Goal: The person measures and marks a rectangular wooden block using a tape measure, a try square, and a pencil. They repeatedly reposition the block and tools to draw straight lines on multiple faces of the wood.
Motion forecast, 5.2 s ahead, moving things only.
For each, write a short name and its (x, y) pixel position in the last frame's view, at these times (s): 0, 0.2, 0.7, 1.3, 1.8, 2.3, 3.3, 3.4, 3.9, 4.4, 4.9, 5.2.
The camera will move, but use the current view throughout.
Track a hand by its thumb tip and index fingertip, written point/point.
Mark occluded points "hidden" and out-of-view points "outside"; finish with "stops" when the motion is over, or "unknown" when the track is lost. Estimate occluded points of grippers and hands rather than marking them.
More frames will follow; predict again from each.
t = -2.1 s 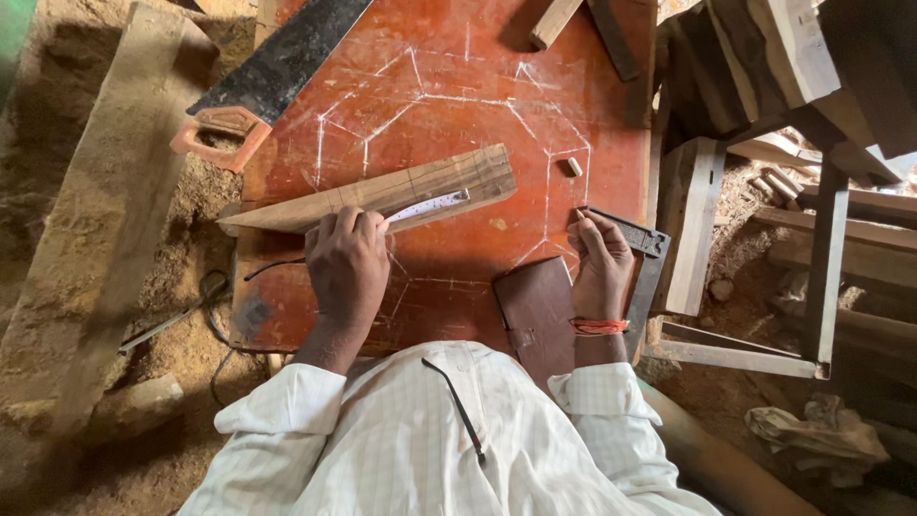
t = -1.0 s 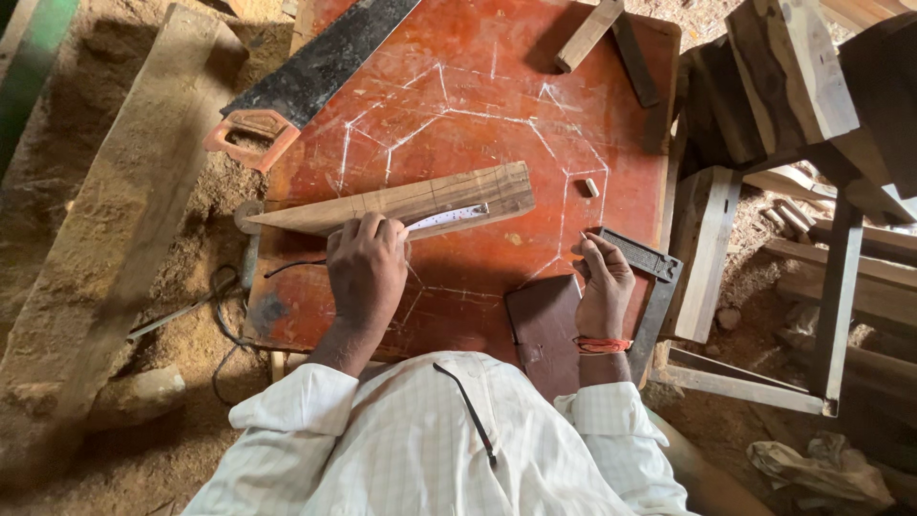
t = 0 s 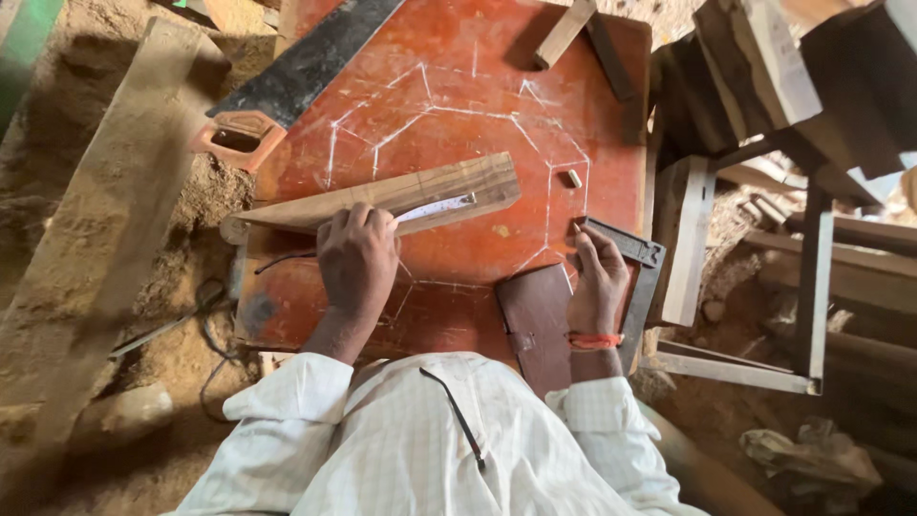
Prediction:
white tape measure: (387, 225) (387, 222) (384, 220) (298, 232) (321, 224) (329, 217) stops
small pencil: (579, 229) (581, 248) (573, 292) (565, 269) (546, 253) (532, 245) (532, 252) (531, 251) (457, 235) (375, 210) stops
left hand: (394, 224)/(390, 225) (390, 221)/(385, 225) (387, 221)/(382, 228) (308, 232)/(298, 232) (328, 222)/(321, 221) (332, 216)/(324, 218) stops
right hand: (586, 240)/(583, 230) (586, 256)/(584, 246) (580, 302)/(579, 291) (577, 276)/(575, 268) (551, 260)/(550, 251) (536, 252)/(537, 244) (538, 258)/(538, 250) (537, 258)/(537, 251) (458, 247)/(456, 233) (385, 212)/(385, 207) stops

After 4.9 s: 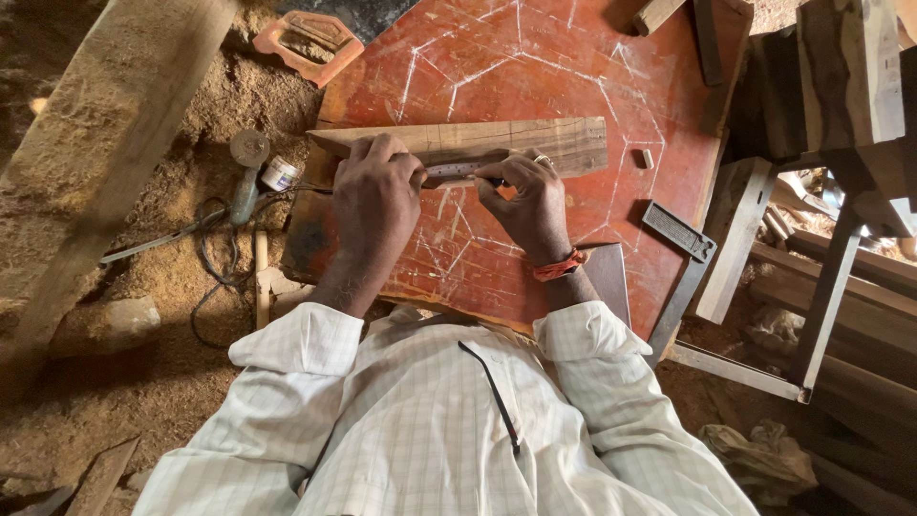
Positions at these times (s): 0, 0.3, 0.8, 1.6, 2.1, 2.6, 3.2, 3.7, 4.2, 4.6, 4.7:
white tape measure: (415, 173) (416, 174) (416, 174) (417, 174) hidden hidden (436, 261) stops
metal try square: (685, 284) (685, 284) (685, 284) (685, 284) (688, 297) (742, 290) (427, 179) stops
small pencil: (474, 176) (475, 178) (475, 178) (492, 182) hidden hidden hidden (512, 241) (506, 233) stops
left hand: (421, 170)/(414, 169) (422, 172)/(415, 173) (419, 175)/(415, 172) (420, 176)/(414, 177) (455, 252)/(455, 256) (479, 274)/(486, 247) (412, 127)/(364, 86) (401, 109)/(349, 62) (415, 112)/(358, 96) stops
right hand: (481, 180)/(482, 174) (481, 181)/(482, 174) (483, 180)/(484, 176) (500, 184)/(500, 178) (674, 314)/(690, 338) (709, 316)/(724, 344) (451, 220)/(451, 209) (479, 265)/(479, 246) (486, 261)/(488, 232) stops

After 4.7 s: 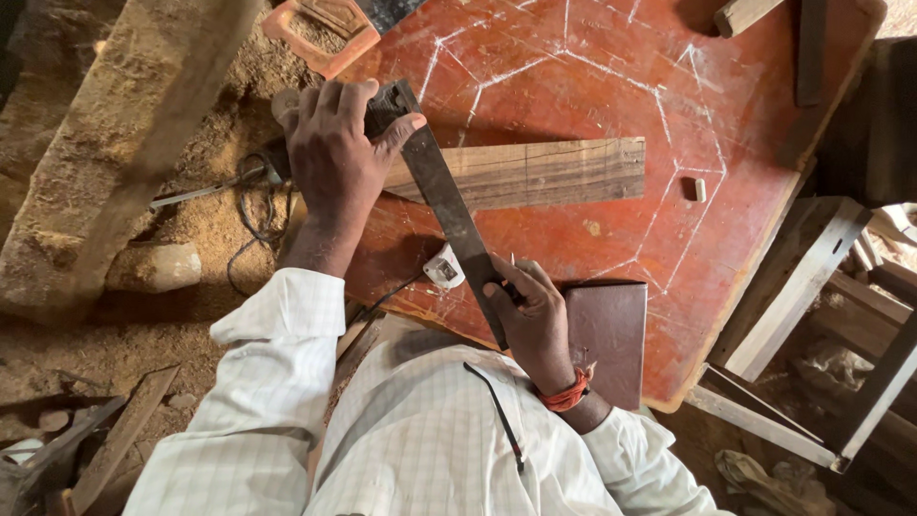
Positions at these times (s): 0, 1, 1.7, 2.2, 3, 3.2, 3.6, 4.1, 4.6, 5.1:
metal try square: (437, 186) (434, 184) (433, 186) (433, 187) (424, 189) (423, 189) (421, 192) (425, 181) (440, 160) (594, 188)
small pencil: (513, 261) (507, 265) (504, 263) (507, 263) (466, 216) (462, 214) (504, 248) (547, 283) (624, 303) (537, 291)
left hand: (427, 123)/(366, 91) (429, 122)/(368, 85) (431, 128)/(368, 88) (427, 129)/(365, 89) (425, 127)/(361, 86) (425, 125)/(359, 86) (424, 125)/(365, 88) (405, 112)/(342, 92) (453, 2)/(421, 7) (646, 90)/(599, 72)
right hand: (488, 290)/(493, 258) (481, 293)/(488, 260) (482, 293)/(486, 262) (482, 293)/(487, 260) (474, 231)/(473, 219) (467, 223)/(465, 208) (448, 182)/(453, 181) (573, 301)/(555, 286) (606, 309)/(620, 281) (520, 312)/(516, 285)

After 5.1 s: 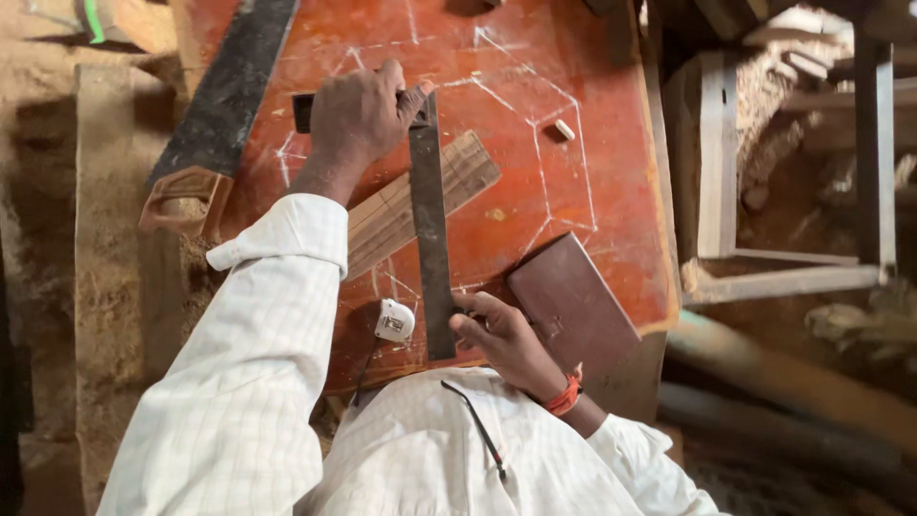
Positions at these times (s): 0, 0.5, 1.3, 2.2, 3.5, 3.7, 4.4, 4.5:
metal try square: (427, 193) (432, 189) (431, 188) (434, 189) (437, 194) (436, 194) (452, 190) (473, 175)
small pencil: (461, 294) (475, 294) (489, 295) hidden (456, 152) (442, 145) (527, 238) (532, 239)
left hand: (427, 85)/(387, 95) (419, 76)/(388, 97) (407, 78)/(383, 105) (412, 79)/(386, 101) (412, 80)/(387, 103) (410, 82)/(385, 102) (423, 81)/(399, 103) (441, 87)/(408, 82)
right hand: (455, 322)/(444, 300) (463, 319)/(458, 297) (476, 319)/(471, 295) (486, 186)/(479, 166) (464, 163)/(460, 150) (451, 155)/(448, 144) (465, 299)/(508, 239) (493, 278)/(518, 236)

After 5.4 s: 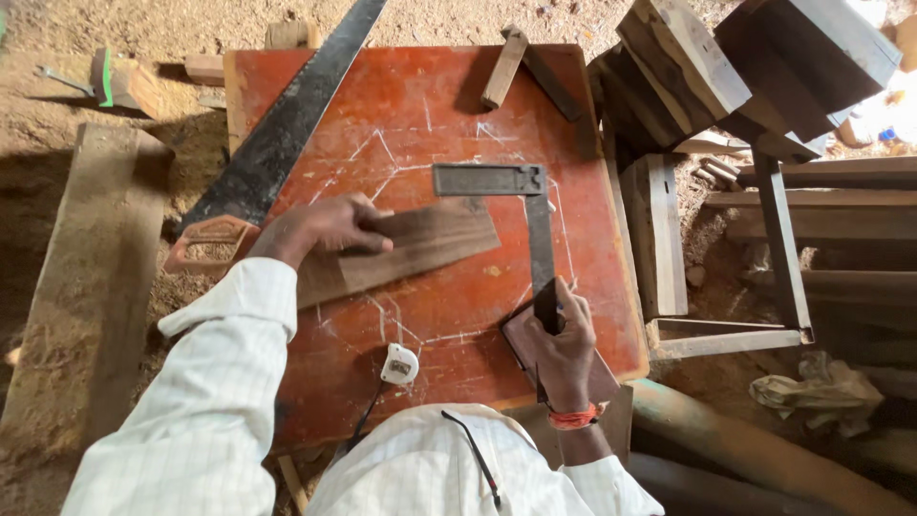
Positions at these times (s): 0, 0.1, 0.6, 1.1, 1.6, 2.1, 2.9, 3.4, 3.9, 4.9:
tapered wooden block: (380, 255) (377, 264) (400, 256) stops
metal try square: (539, 232) (521, 228) (420, 220) (430, 223) (428, 212) (432, 217) (434, 215) (438, 232) (444, 242) (612, 239)
small pencil: (573, 285) (555, 277) (476, 262) (473, 240) (453, 226) (445, 216) (470, 265) (440, 208) (485, 299) hidden
left hand: (386, 249)/(386, 220) (389, 260)/(390, 233) (394, 200)/(369, 160) (403, 219)/(385, 190) (402, 216)/(385, 187) (405, 222)/(388, 192) (405, 212)/(387, 187) (406, 220)/(390, 193) (412, 224)/(397, 196) (391, 271)/(396, 225)
right hand: (531, 316)/(555, 273) (518, 308)/(538, 271) (446, 301)/(461, 260) (486, 252)/(485, 234) (466, 241)/(465, 220) (457, 227)/(455, 209) (475, 277)/(473, 263) (450, 230)/(447, 211) (491, 318)/(480, 302) (572, 326)/(606, 301)

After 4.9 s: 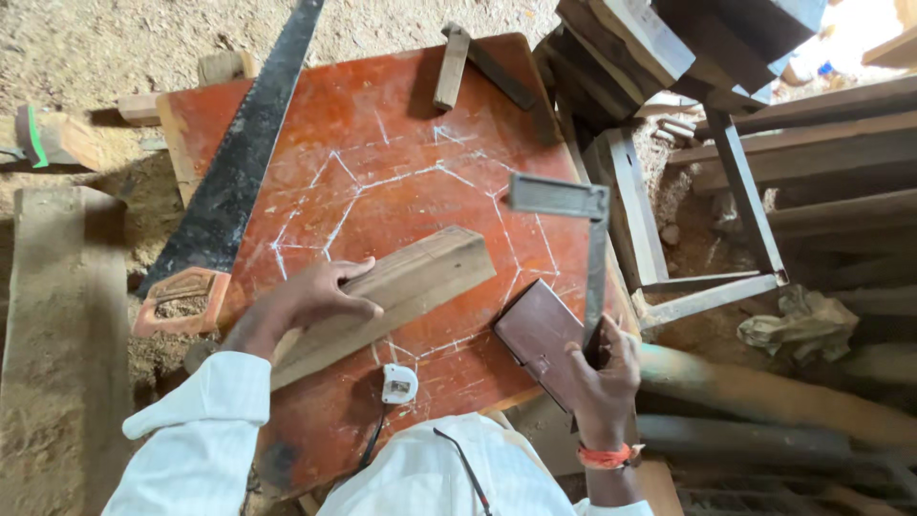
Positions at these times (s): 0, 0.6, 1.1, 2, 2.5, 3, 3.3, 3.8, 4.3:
tapered wooden block: (380, 301) (388, 278) stops
metal try square: (598, 251) (433, 248) (418, 272) (407, 243) (409, 242) (411, 242) (410, 240) (430, 263) (445, 252)
small pencil: hidden (491, 291) (465, 270) (422, 235) (417, 226) (417, 220) (434, 253) (484, 305) (512, 279)
left hand: (377, 317)/(374, 262) (316, 223)/(311, 200) (370, 249)/(353, 213) (372, 257)/(362, 226) (375, 253)/(364, 226) (375, 250)/(367, 224) (378, 246)/(367, 217) (387, 238)/(378, 206) (404, 235)/(370, 205)
right hand: (571, 344)/(600, 315) (457, 337)/(473, 292) (468, 346)/(481, 309) (436, 245)/(432, 225) (435, 236)/(426, 215) (429, 232)/(422, 214) (443, 264)/(438, 247) (464, 353)/(473, 309) (496, 325)/(503, 280)

